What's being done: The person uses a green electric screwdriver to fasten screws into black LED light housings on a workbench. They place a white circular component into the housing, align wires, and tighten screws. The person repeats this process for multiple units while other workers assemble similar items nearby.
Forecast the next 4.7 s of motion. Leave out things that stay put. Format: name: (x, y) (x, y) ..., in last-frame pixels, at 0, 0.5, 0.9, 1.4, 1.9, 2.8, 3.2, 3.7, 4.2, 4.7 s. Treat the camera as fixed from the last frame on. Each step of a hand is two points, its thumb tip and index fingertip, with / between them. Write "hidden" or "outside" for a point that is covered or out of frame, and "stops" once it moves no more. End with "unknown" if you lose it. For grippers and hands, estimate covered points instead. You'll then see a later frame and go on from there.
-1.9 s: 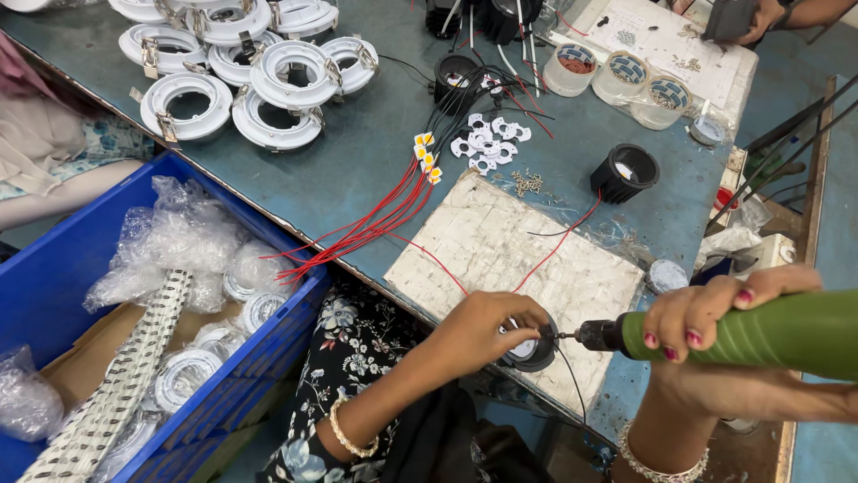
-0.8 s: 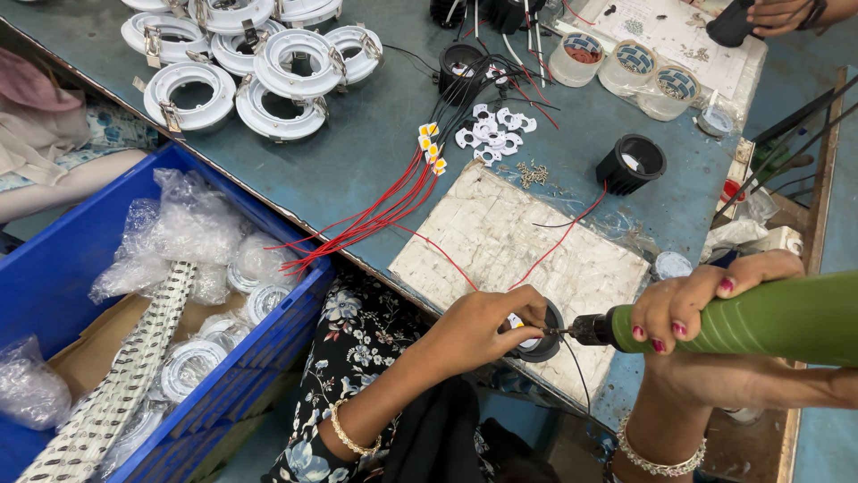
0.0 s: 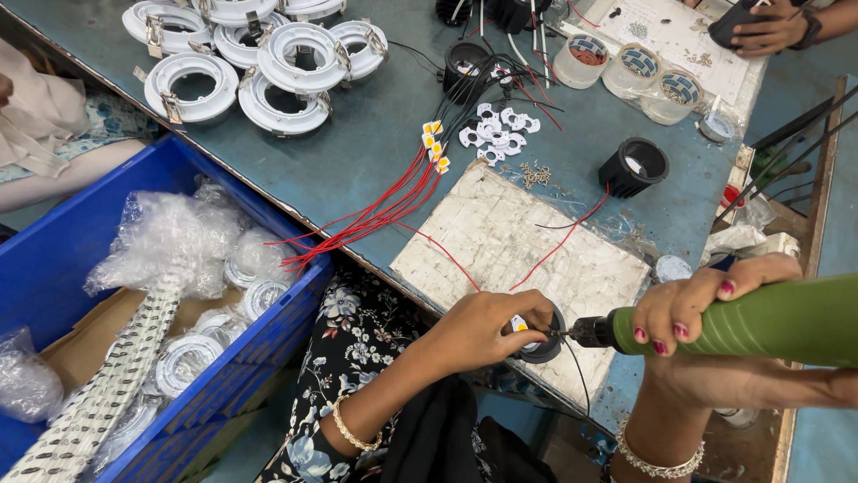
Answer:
green electric screwdriver: (764, 325) (677, 261) (593, 211) (561, 175) (581, 173) (672, 255) (668, 256) (771, 300) outside outside
black housing with LED and wires: (536, 334) (530, 325) (530, 324) (528, 327) (527, 328) (532, 328) (533, 328) (530, 335) (515, 323) (516, 336)
left hand: (545, 343)/(544, 318) (473, 312)/(468, 296) (502, 346)/(478, 275) (527, 368)/(524, 290) (523, 364)/(523, 294) (525, 365)/(524, 296) (527, 365)/(526, 293) (532, 376)/(526, 298) (537, 360)/(497, 288) (491, 326)/(510, 283)
right hand: outside/(721, 315) (738, 352)/(635, 271) (690, 305)/(592, 263) (670, 309)/(578, 266) (663, 311)/(572, 267) (735, 365)/(637, 298) (716, 394)/(627, 311) (803, 351)/(676, 302) (558, 371)/(566, 350) (537, 338)/(535, 307)

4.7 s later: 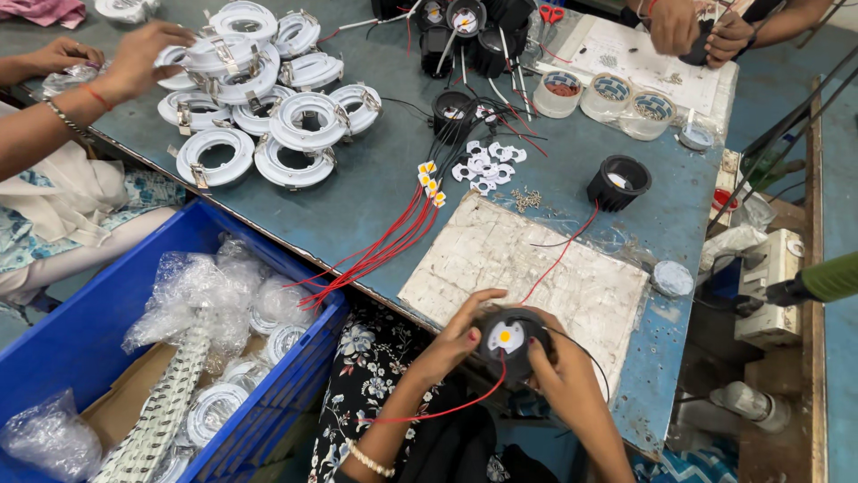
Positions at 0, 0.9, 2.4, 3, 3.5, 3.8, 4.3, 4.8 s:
black housing with LED and wires: (512, 343) (501, 320) (513, 329) (501, 319) (527, 348) (522, 350) (531, 333) (508, 318)
left hand: (484, 333)/(501, 295) (478, 308)/(486, 280) (508, 309)/(507, 284) (468, 296)/(472, 277) (389, 214)/(377, 196) (384, 185)/(371, 168) (407, 200)/(397, 185) (494, 322)/(485, 287)
right hand: (533, 345)/(529, 317) (543, 375)/(563, 408) (527, 343)/(527, 352) (481, 351)/(537, 295) (499, 372)/(552, 303) (496, 377)/(545, 306) (503, 354)/(560, 295) (521, 350)/(531, 303)

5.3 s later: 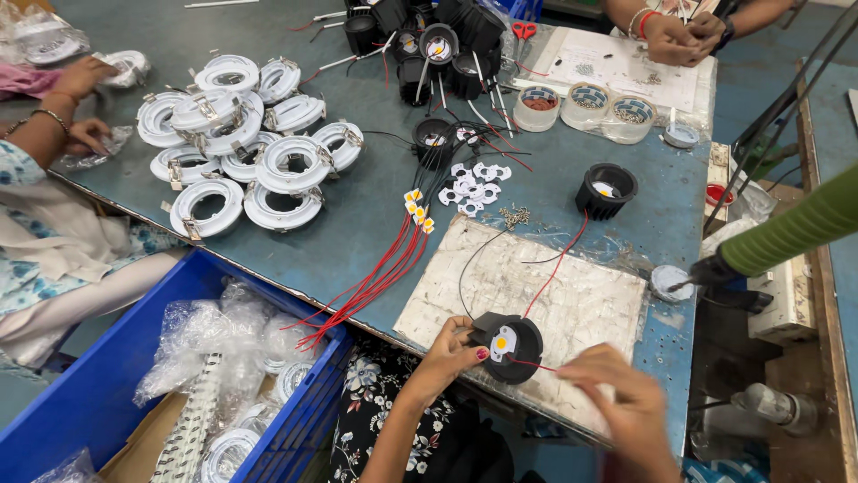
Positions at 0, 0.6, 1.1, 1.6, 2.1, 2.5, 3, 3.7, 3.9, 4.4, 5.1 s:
black housing with LED and wires: (507, 346) (505, 346) (506, 352) (513, 354) (513, 354) (522, 360) (501, 361) (544, 371) (530, 367) (503, 380) (503, 379)
left hand: (483, 350)/(475, 323) (478, 347)/(482, 318) (486, 359)/(487, 320) (484, 321)/(500, 321) (496, 314)/(497, 307) (466, 291)/(470, 297) (430, 288)/(437, 295) (403, 266)/(401, 270) (521, 374)/(492, 319) (495, 388)/(500, 337) (503, 392)/(503, 334)
right hand: (573, 383)/(563, 371) (540, 378)/(540, 411) (523, 356)/(523, 386) (519, 358)/(520, 375) (518, 358)/(519, 376) (535, 376)/(536, 361) (529, 385)/(526, 334) (567, 364)/(570, 337) (555, 361)/(559, 335) (542, 332)/(521, 333) (540, 326)/(534, 336)

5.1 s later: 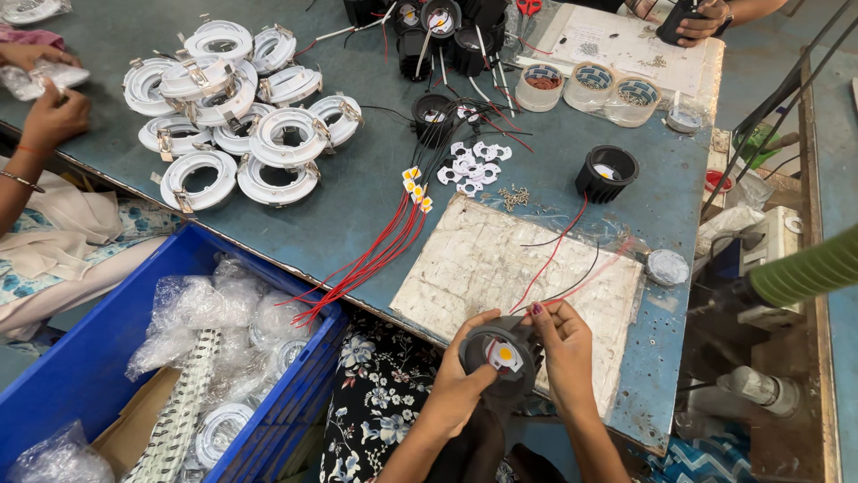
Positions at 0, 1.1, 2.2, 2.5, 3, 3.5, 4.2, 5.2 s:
black housing with LED and wires: (499, 360) (504, 357) (499, 365) (489, 360) (482, 360) (493, 269) (556, 112) (560, 114)
left hand: (499, 372)/(500, 315) (490, 355)/(484, 330) (490, 347)/(478, 336) (480, 339)/(468, 333) (470, 348)/(454, 335) (457, 291)/(449, 274) (455, 270)/(460, 262) (461, 285)/(464, 290)
right hand: (538, 308)/(530, 318) (543, 310)/(533, 321) (538, 313)/(529, 324) (548, 329)/(530, 326) (524, 310)/(494, 286) (503, 251)/(497, 233) (578, 88)/(621, 71) unknown

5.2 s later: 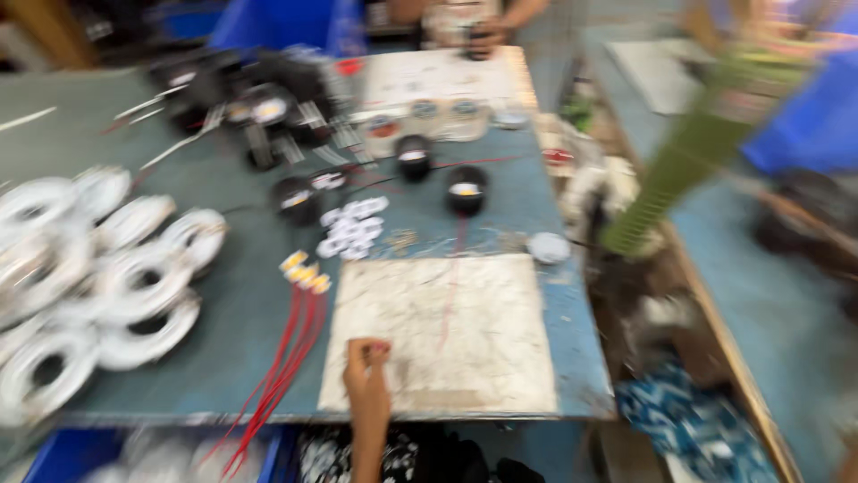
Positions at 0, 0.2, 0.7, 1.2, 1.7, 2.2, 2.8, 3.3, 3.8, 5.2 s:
empty black housing: hidden hidden (504, 368) (432, 356) stops
LED chip with red and black wires: hidden hidden hidden (239, 271) (478, 434) (512, 410) (517, 411) (533, 392) (531, 379) (528, 369)
left hand: (376, 345)/(382, 347) (352, 342)/(367, 351) (291, 273)/(275, 267) (245, 255)/(243, 260) (494, 454)/(487, 432) (521, 435)/(530, 413) (529, 429)/(526, 423) (525, 396)/(527, 394) (519, 376)/(521, 383) (513, 371)/(521, 376)

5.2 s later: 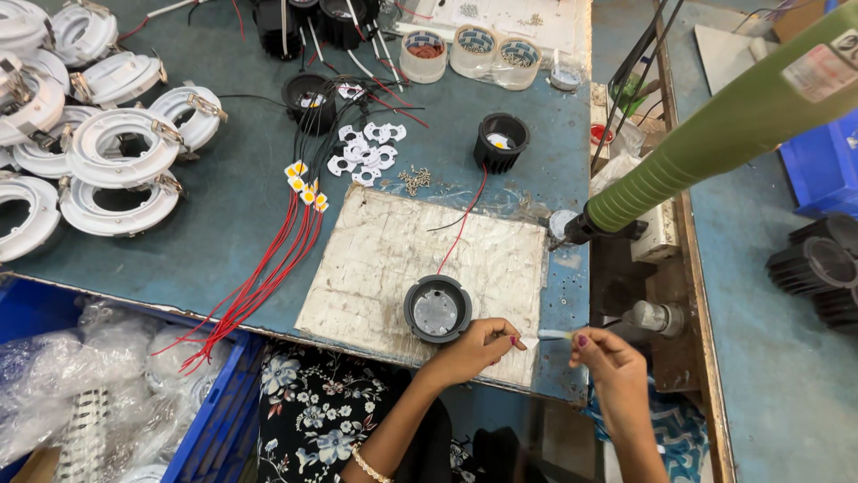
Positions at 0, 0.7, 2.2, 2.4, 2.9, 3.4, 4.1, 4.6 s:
thin white paste applicator: (558, 334) (536, 353) (550, 352) (549, 346) (541, 353) (535, 357) (537, 356) (602, 261)
right hand: (583, 340)/(574, 337) (547, 380)/(548, 366) (572, 373)/(571, 363) (572, 368)/(574, 357) (551, 383)/(553, 369) (542, 392)/(541, 377) (548, 393)/(549, 379) (615, 271)/(620, 267)

